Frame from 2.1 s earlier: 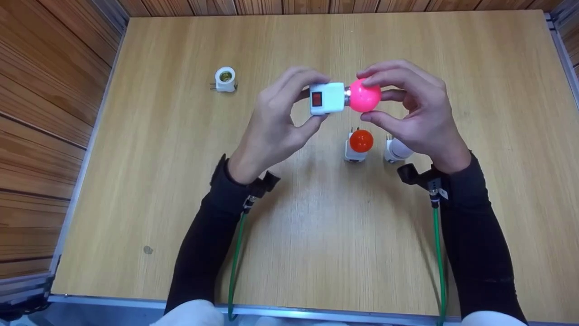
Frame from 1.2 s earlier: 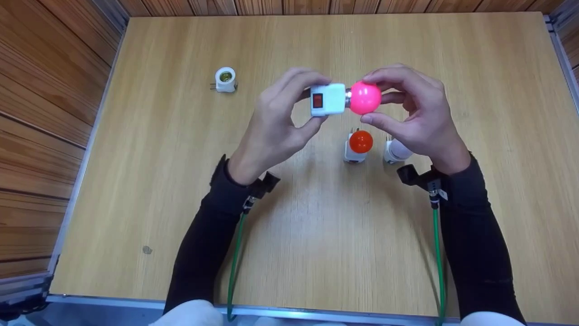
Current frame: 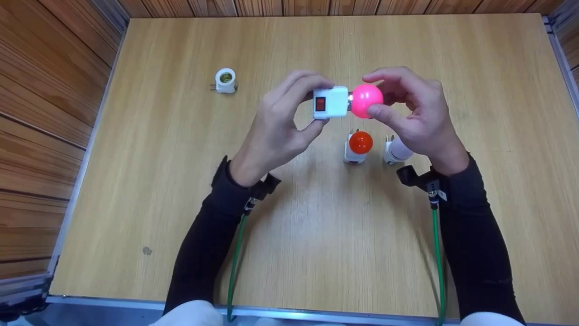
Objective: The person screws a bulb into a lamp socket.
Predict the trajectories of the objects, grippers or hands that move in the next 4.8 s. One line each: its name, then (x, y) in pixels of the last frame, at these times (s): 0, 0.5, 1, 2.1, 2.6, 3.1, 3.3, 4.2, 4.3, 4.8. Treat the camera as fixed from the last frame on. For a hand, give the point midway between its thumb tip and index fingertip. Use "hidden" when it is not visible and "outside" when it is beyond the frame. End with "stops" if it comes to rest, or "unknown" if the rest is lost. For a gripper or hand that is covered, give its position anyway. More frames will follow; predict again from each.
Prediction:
right hand: (369, 93) (369, 95) (364, 104) (370, 102) (370, 101) (370, 101) (370, 101) (367, 105) (366, 106) (370, 99)

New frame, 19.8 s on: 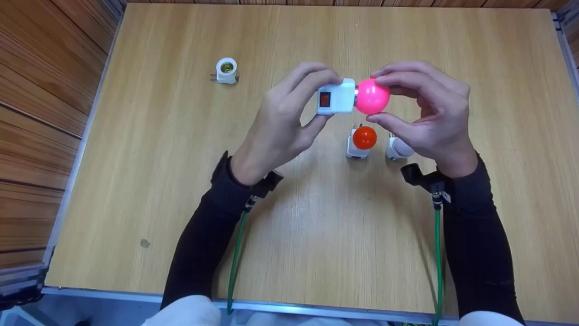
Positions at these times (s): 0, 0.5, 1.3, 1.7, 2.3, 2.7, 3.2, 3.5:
pink light bulb: (373, 96) (371, 95) (374, 96) (374, 93) (375, 90) (364, 98) (353, 99) (341, 115)
white lamp socket with red switch: (336, 97) (336, 96) (337, 96) (337, 96) (342, 108) (344, 122) (339, 120) (333, 130)
left hand: (341, 93) (341, 92) (345, 93) (345, 93) (342, 104) (345, 114) (340, 115) (335, 125)
right hand: (376, 98) (376, 96) (376, 97) (377, 95) (383, 92) (373, 101) (377, 98) (410, 78)

